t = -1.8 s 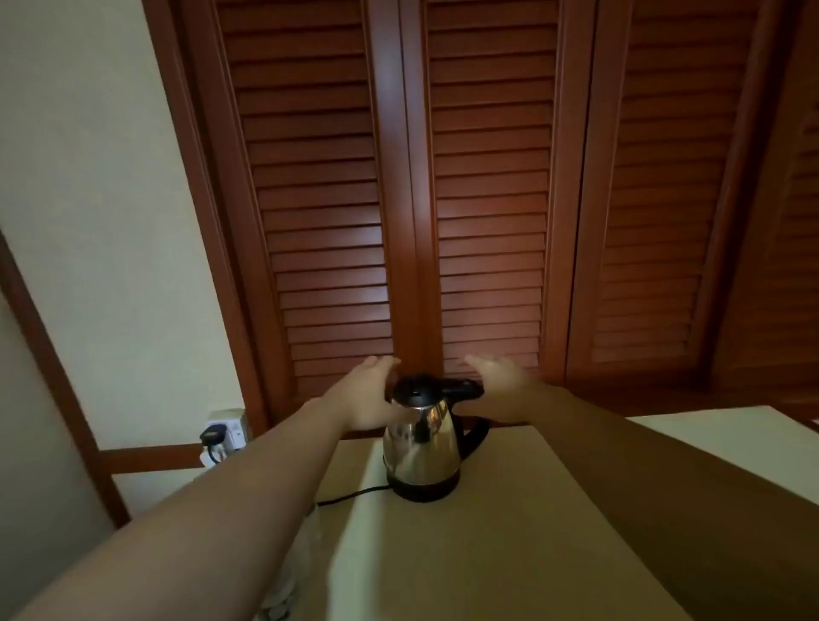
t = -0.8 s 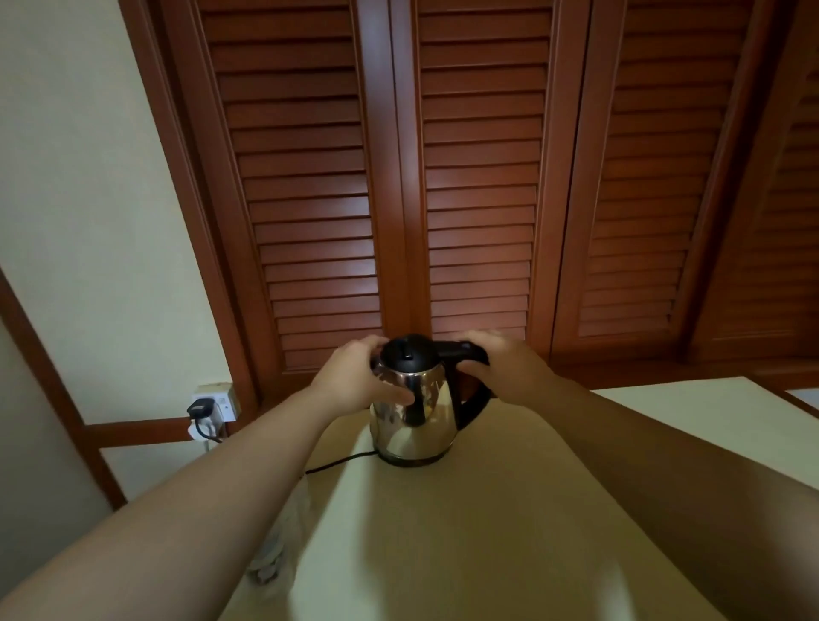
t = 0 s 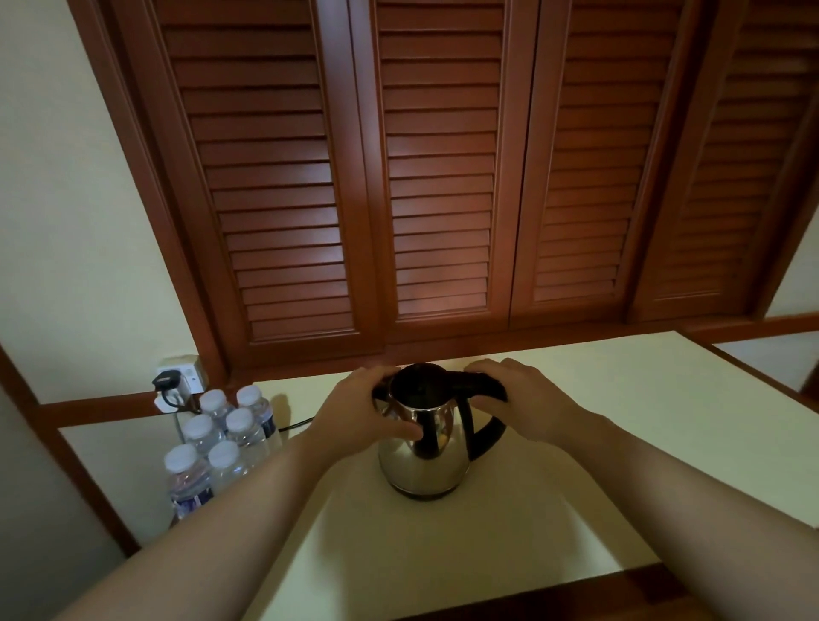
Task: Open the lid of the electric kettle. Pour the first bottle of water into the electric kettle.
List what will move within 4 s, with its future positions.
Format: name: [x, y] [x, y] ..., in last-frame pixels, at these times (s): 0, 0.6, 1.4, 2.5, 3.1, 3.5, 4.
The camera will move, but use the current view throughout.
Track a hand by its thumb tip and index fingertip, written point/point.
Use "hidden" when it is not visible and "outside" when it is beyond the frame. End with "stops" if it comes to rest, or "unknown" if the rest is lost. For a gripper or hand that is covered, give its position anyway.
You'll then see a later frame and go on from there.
steel electric kettle: [426, 435] [424, 435] [452, 410] stops
small plastic water bottle: [191, 485] [191, 485] [191, 485] [191, 485] [188, 500] [228, 543] [370, 476]
left hand: [421, 436]/[406, 371] [417, 436]/[405, 379] [450, 408]/[414, 347] [264, 543]/[243, 548] [219, 530]/[196, 511] [261, 580]/[236, 548] [390, 519]/[371, 498]
right hand: [472, 400]/[465, 373] [446, 425]/[413, 367] [507, 406]/[532, 331] [396, 532]/[387, 479] [398, 530]/[388, 478] [390, 529]/[388, 480] [406, 500]/[408, 442]

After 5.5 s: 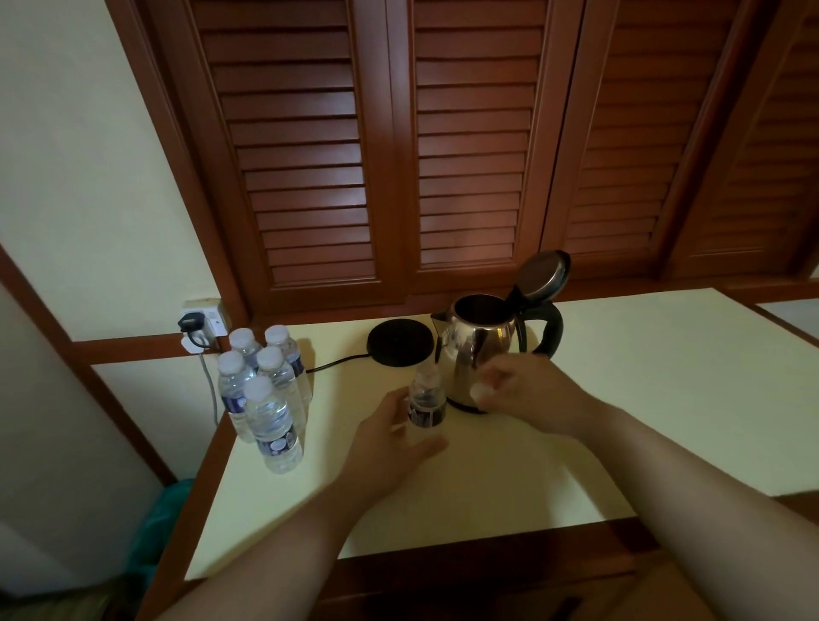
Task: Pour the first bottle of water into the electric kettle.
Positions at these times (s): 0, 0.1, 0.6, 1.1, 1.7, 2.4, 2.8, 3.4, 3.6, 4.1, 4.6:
small plastic water bottle: [426, 403] [427, 399] [418, 346] [426, 294] [424, 276] [420, 265] [422, 268] [439, 255] [446, 254] [455, 252] [427, 298]
left hand: [443, 439]/[420, 392] [443, 432]/[420, 386] [434, 366]/[415, 340] [438, 317]/[429, 283] [424, 295]/[433, 253] [420, 287]/[434, 242] [421, 290]/[437, 245] [436, 275]/[458, 235] [439, 272]/[467, 232] [447, 263]/[480, 227] [437, 324]/[429, 281]
right hand: [476, 393]/[475, 382] [483, 417]/[482, 413] [505, 441]/[522, 396] [507, 440]/[524, 392] [508, 441]/[524, 393] [509, 441]/[524, 393] [509, 441]/[524, 392] [508, 441]/[524, 393] [509, 439]/[524, 393] [510, 438]/[524, 393] [508, 431]/[525, 396]

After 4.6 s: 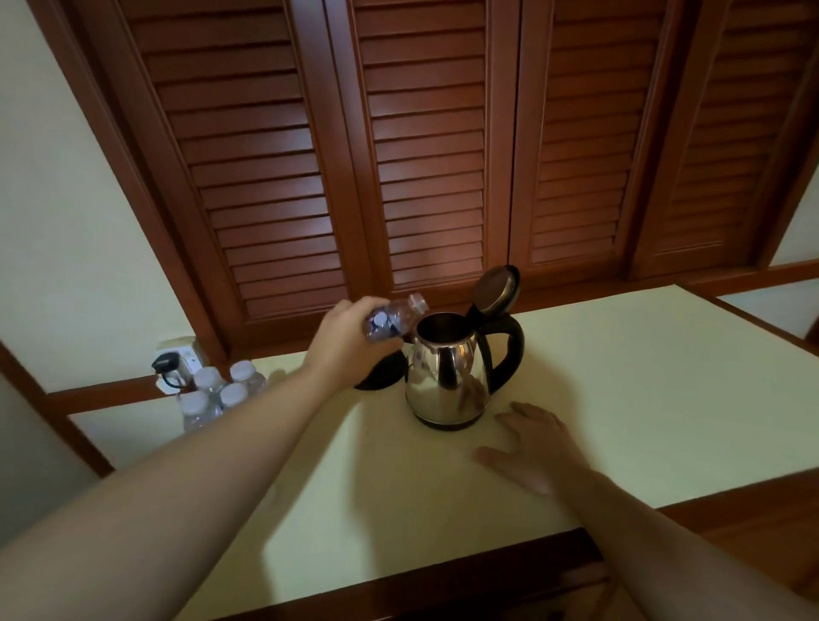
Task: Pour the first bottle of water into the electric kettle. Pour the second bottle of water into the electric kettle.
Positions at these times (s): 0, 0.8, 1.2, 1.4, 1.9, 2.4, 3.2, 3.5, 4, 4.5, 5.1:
small plastic water bottle: [386, 321] [392, 434] [417, 435] [450, 429] [553, 406] [590, 367] [580, 318] [572, 310] stops
small plastic water bottle: [234, 398] [234, 398] [234, 398] [234, 398] [234, 398] [234, 398] [234, 398] [234, 398] [234, 398] [234, 398] [234, 469]
left hand: [398, 346]/[387, 306] [404, 453]/[403, 413] [427, 457]/[432, 414] [460, 452]/[463, 409] [573, 427]/[567, 385] [610, 385]/[599, 351] [597, 329]/[579, 313] [597, 355]/[556, 331] [538, 444]/[532, 425] [361, 523]/[360, 500] [282, 504]/[236, 469]
right hand: [477, 447]/[496, 409] [436, 422]/[443, 421] [458, 436]/[451, 421] [491, 417]/[490, 421] [585, 383]/[590, 392] [629, 350]/[634, 354] [628, 372]/[622, 341] [626, 372]/[622, 342] [548, 422]/[541, 406] [390, 491]/[384, 454] [390, 493]/[385, 454]

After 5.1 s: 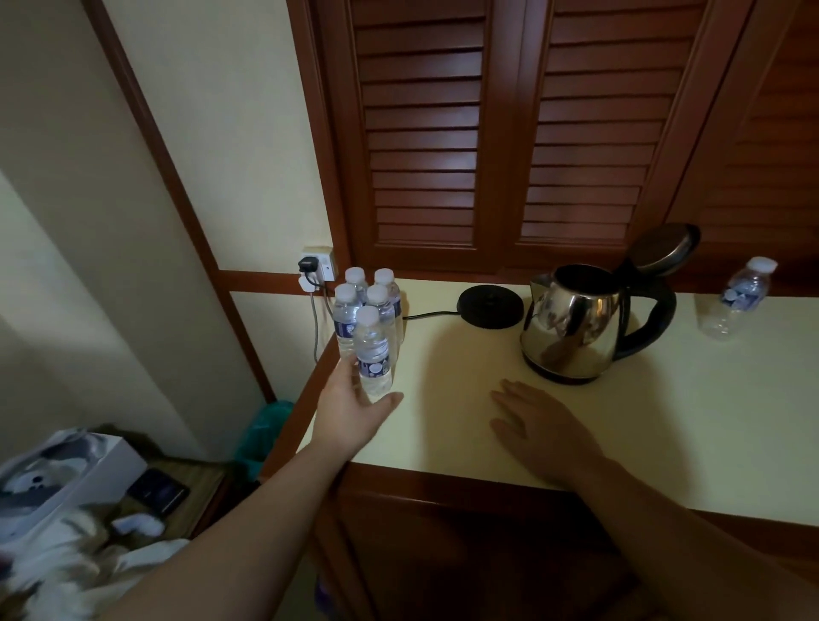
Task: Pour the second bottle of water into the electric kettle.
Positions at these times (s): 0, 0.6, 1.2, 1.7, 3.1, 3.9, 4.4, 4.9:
small plastic water bottle: [372, 353] [485, 364] [503, 375] [501, 371] [518, 273] [519, 257] [521, 245] [533, 237]
left hand: [402, 395]/[368, 356] [501, 401]/[482, 375] [509, 407]/[498, 379] [510, 406]/[500, 376] [540, 288]/[528, 255] [527, 280]/[541, 232] [527, 267]/[548, 219] [535, 257]/[561, 212]
right hand: [494, 418]/[493, 384] [521, 378]/[522, 340] [488, 336]/[519, 338] [493, 341]/[506, 329] [586, 412]/[612, 377] stops

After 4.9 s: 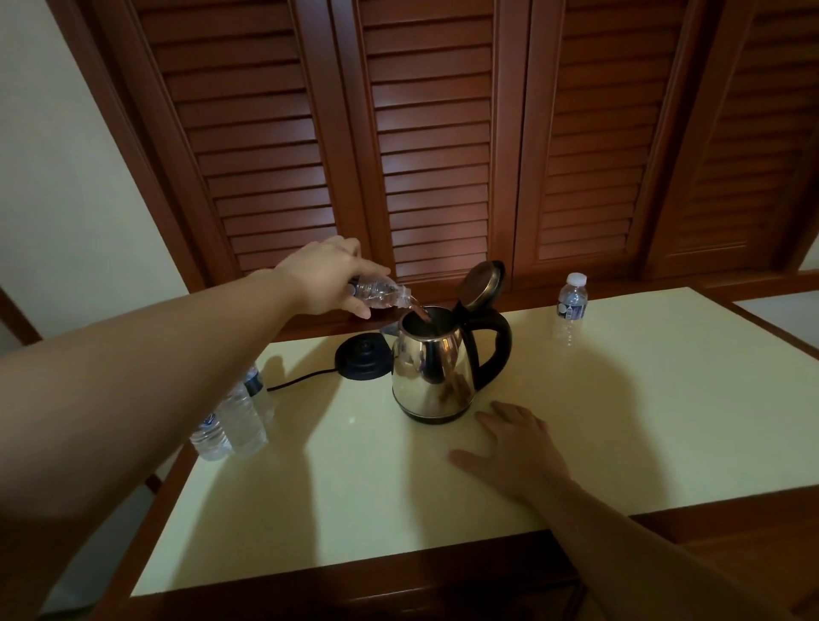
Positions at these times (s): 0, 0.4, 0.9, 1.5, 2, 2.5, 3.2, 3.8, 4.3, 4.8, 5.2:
small plastic water bottle: [371, 291] [383, 283] [395, 282] [366, 302] [350, 420] [375, 430] [483, 408] [580, 374] [554, 329] [543, 315] [542, 314]
left hand: [372, 311]/[391, 264] [382, 304]/[406, 258] [387, 299]/[419, 259] [378, 326]/[370, 290] [366, 442]/[360, 397] [390, 454]/[392, 407] [504, 430]/[496, 388] [598, 393]/[587, 355] [572, 334]/[548, 314] [557, 335]/[535, 311] [560, 387]/[537, 355]
right hand: [454, 451]/[477, 408] [455, 453]/[477, 409] [455, 451]/[476, 408] [457, 446]/[475, 410] [430, 454]/[439, 443] [417, 415]/[415, 409] [522, 394]/[521, 391] [604, 353]/[623, 368] [610, 386]/[612, 358] stops

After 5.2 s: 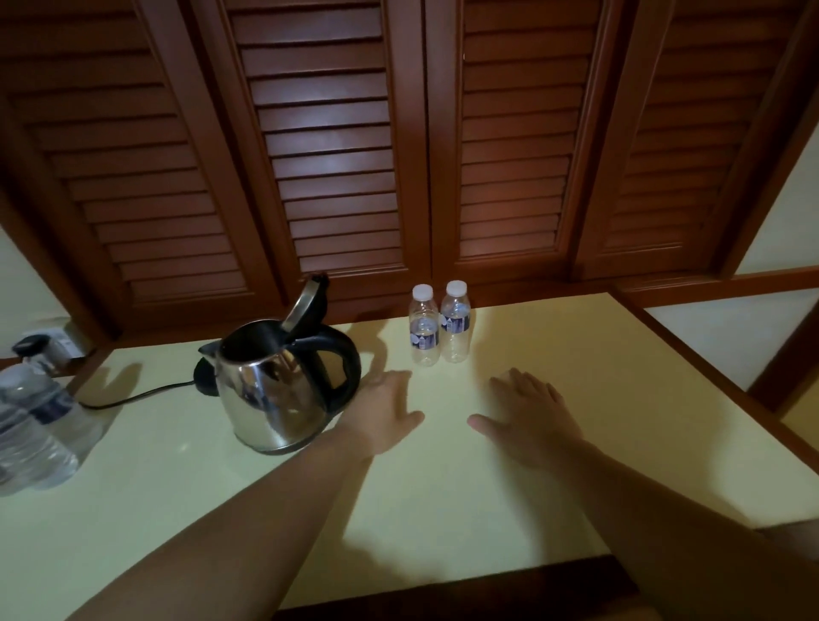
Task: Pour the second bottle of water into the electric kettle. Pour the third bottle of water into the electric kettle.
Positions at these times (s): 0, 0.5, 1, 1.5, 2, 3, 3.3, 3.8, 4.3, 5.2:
small plastic water bottle: outside outside outside outside outside [117, 491] [124, 490] [130, 487] [131, 490] [142, 392]
left hand: [422, 413]/[408, 374] [279, 506]/[289, 473] [78, 547]/[94, 504] outside outside [129, 514]/[131, 480] [136, 513]/[136, 490] [145, 515]/[138, 488] [148, 515]/[144, 488] [150, 409]/[143, 377]
right hand: [475, 412]/[492, 376] [303, 493]/[311, 473] [162, 519]/[187, 472] [171, 522]/[191, 477] [174, 524]/[194, 479] [36, 470]/[128, 452] [63, 463]/[87, 444] [79, 464]/[76, 436] [68, 462]/[92, 436] [262, 490]/[310, 444]

